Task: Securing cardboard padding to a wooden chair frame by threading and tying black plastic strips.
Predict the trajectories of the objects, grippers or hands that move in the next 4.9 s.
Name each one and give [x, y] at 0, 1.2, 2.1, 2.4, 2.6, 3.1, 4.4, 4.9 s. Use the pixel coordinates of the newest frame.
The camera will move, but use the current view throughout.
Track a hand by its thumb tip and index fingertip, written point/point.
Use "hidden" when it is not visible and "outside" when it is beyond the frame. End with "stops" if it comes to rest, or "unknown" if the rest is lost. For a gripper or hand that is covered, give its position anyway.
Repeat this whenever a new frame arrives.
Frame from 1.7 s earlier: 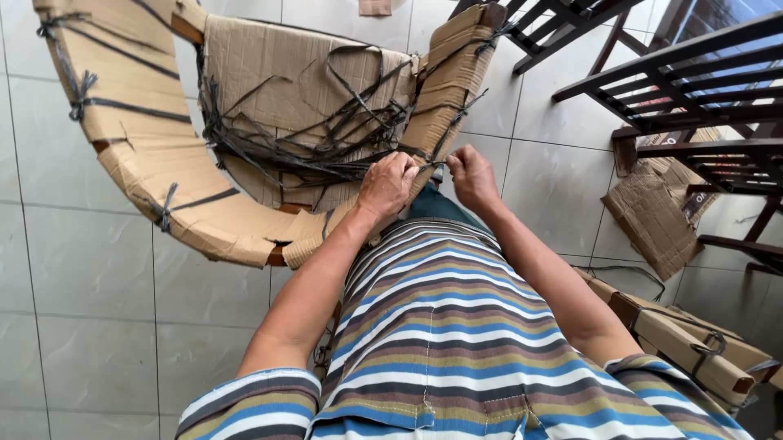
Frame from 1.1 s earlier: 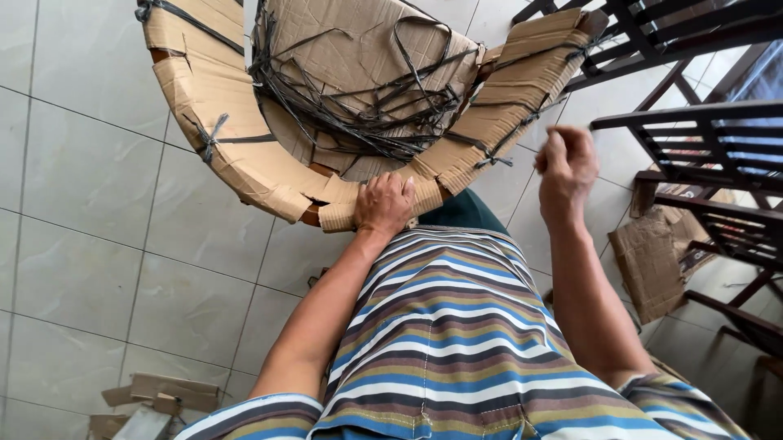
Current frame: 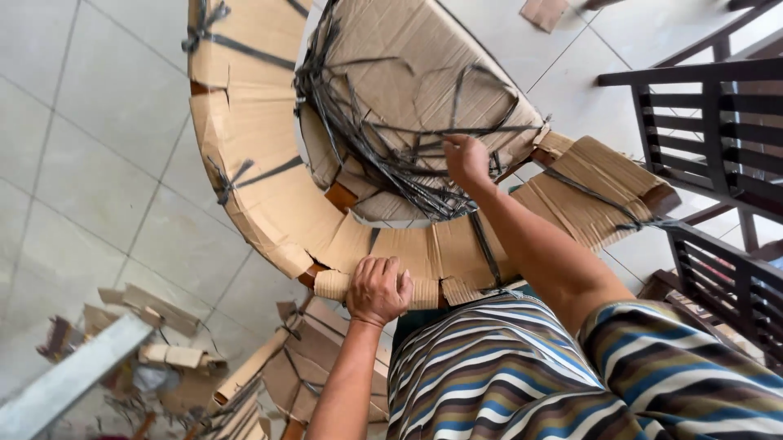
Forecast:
black plastic strip: [443, 144] [426, 312] [387, 323] [450, 333] [459, 348] [461, 342] [420, 190] [414, 210]
left hand: [406, 273]/[395, 263] [374, 225]/[387, 238] [373, 279]/[400, 290] [395, 328]/[393, 278] [406, 304]/[399, 274] [410, 254]/[399, 241] [422, 218]/[421, 225] [418, 247]/[417, 261]
right hand: [443, 146]/[440, 141] [479, 376]/[485, 363] [398, 349]/[391, 334] [463, 359]/[455, 348] [480, 368]/[474, 360] [471, 355]/[466, 353] [399, 252]/[391, 251] [416, 295]/[404, 299]

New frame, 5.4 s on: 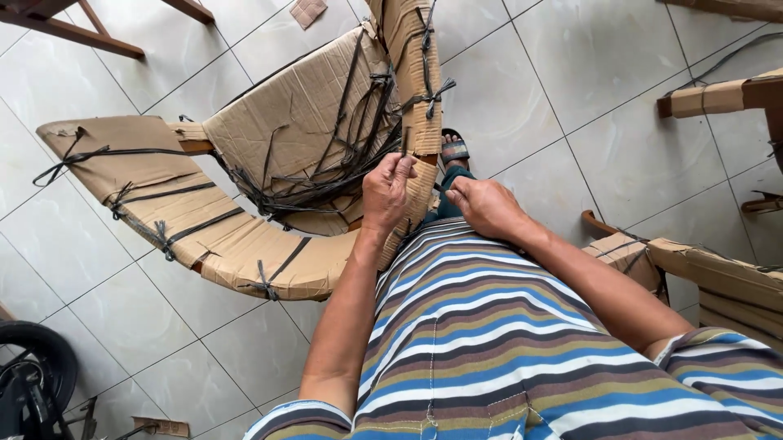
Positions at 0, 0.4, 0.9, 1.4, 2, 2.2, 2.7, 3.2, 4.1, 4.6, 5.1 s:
black plastic strip: [406, 147] [426, 186] [429, 186] [438, 174] [418, 173] [417, 170] [423, 172] [411, 168] [423, 175] [474, 189] [428, 147]
left hand: [409, 154]/[417, 163] [433, 193]/[435, 196] [427, 176]/[426, 201] [416, 171]/[421, 184] [425, 171]/[417, 185] [424, 170]/[419, 184] [422, 158]/[414, 177] [412, 143]/[420, 169] [411, 180]/[404, 189] [436, 170]/[442, 178] [433, 174]/[436, 170]
right hand: [449, 192]/[451, 198] [427, 178]/[434, 186] [439, 174]/[445, 183] [456, 166]/[460, 189] [430, 191]/[420, 163] [426, 188]/[423, 167] [434, 170]/[431, 171] [419, 182]/[414, 172] [436, 168]/[435, 172] [507, 194]/[502, 207] [440, 155]/[429, 137]

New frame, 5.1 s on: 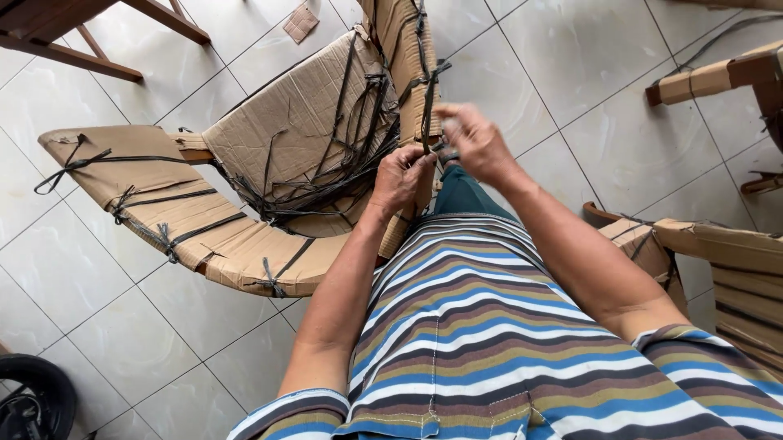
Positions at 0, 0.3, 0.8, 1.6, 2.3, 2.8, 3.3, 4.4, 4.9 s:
black plastic strip: [427, 126] [418, 131] [393, 138] [414, 146] [424, 157] [412, 150] [415, 166] stops
left hand: [434, 155]/[436, 152] [436, 154]/[434, 154] [429, 143]/[423, 146] [423, 162]/[411, 137] [423, 160]/[426, 157] [427, 163]/[421, 167] [399, 207]/[387, 190] [352, 226]/[348, 238] [341, 228]/[338, 240]
right hand: [441, 127]/[428, 112] [432, 136]/[422, 138] [438, 147]/[429, 145] [426, 153]/[421, 150] [428, 155]/[425, 162] [428, 152]/[430, 156] [480, 148]/[476, 149] [361, 191]/[362, 192] [355, 215]/[354, 209]

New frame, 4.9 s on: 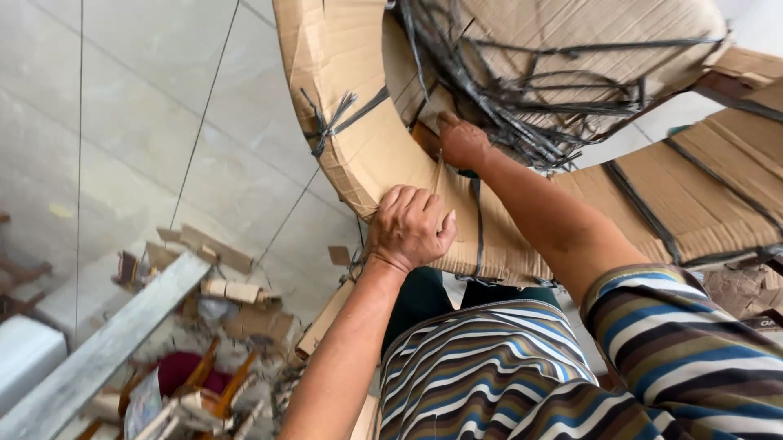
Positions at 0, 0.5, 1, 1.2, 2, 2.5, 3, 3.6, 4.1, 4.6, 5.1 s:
black plastic strip: [428, 104] [477, 205] [482, 269] [465, 315] [474, 354] [476, 334] [464, 247] [486, 156] [505, 171] [513, 314] [523, 317]
left hand: [450, 213]/[432, 211] [453, 221]/[439, 207] [490, 300]/[498, 274] [489, 259]/[484, 277] [497, 342]/[515, 329] [486, 270]/[472, 230] [482, 203]/[471, 183] [504, 172]/[487, 166] [533, 153]/[524, 163] [532, 303]/[515, 291] [535, 369]/[548, 362]
right hand: [440, 137]/[446, 128] [554, 181]/[520, 136] [481, 331]/[479, 301] [467, 343]/[469, 329] [467, 372]/[456, 356] [509, 341]/[506, 332] [478, 236]/[472, 229] [461, 209]/[452, 209] [501, 266]/[484, 264] [503, 316]/[502, 303] [513, 299]/[499, 292]

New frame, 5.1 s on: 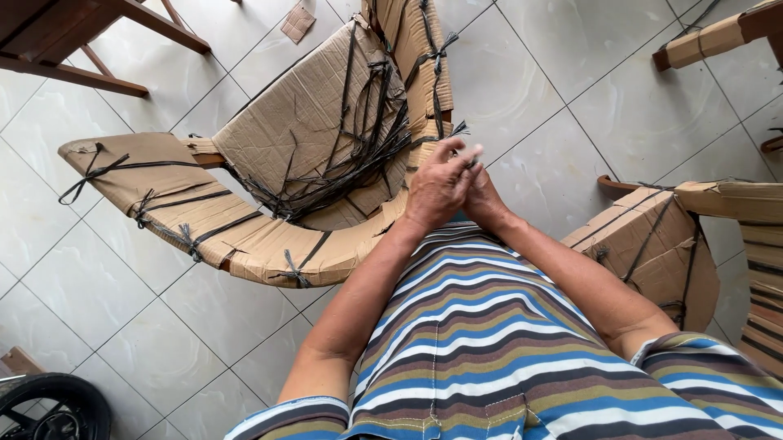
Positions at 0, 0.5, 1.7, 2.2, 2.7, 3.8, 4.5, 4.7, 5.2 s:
black plastic strip: [454, 165] [461, 157] [428, 167] [424, 167] [430, 175] [437, 169] [431, 162] stops
left hand: [478, 163]/[479, 151] [446, 170]/[443, 169] [428, 152]/[426, 166] [427, 157]/[427, 166] [436, 187]/[427, 176] [429, 161]/[437, 170] [440, 168]/[443, 168] [439, 172]/[442, 170] [434, 160]/[436, 158]
right hand: [444, 170]/[439, 180] [450, 165]/[444, 161] [431, 178]/[430, 167] [428, 175]/[428, 175] [433, 173]/[428, 176] [442, 160]/[449, 173] [435, 130]/[432, 143] [441, 156]/[437, 156] [441, 159]/[438, 165]

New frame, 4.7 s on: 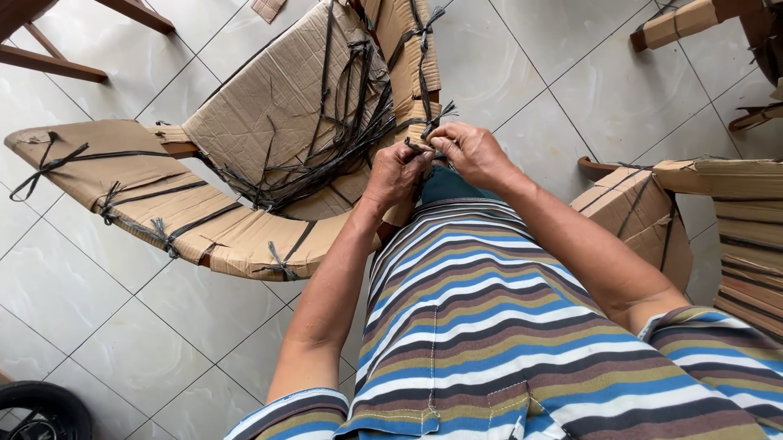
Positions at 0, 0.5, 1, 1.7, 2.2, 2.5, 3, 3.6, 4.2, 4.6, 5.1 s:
black plastic strip: [422, 147] [420, 143] [407, 133] [412, 135] [420, 143] [420, 142] [424, 149] [407, 152] stops
left hand: [430, 155]/[433, 152] [425, 142]/[426, 140] [418, 148]/[402, 119] [418, 156]/[402, 117] [418, 157]/[421, 152] [428, 156]/[421, 153] [421, 157]/[415, 163] [345, 227]/[342, 231] [328, 219]/[326, 224] [329, 221]/[323, 222] [321, 222]/[318, 223]
right hand: [433, 137]/[428, 138] [432, 141]/[428, 148] [425, 143]/[426, 144] [426, 155]/[424, 150] [427, 155]/[428, 159] [426, 152]/[428, 155] [427, 144]/[433, 150] [467, 140]/[461, 140] [333, 73]/[333, 76] [345, 148]/[342, 147] [340, 155]/[340, 149]

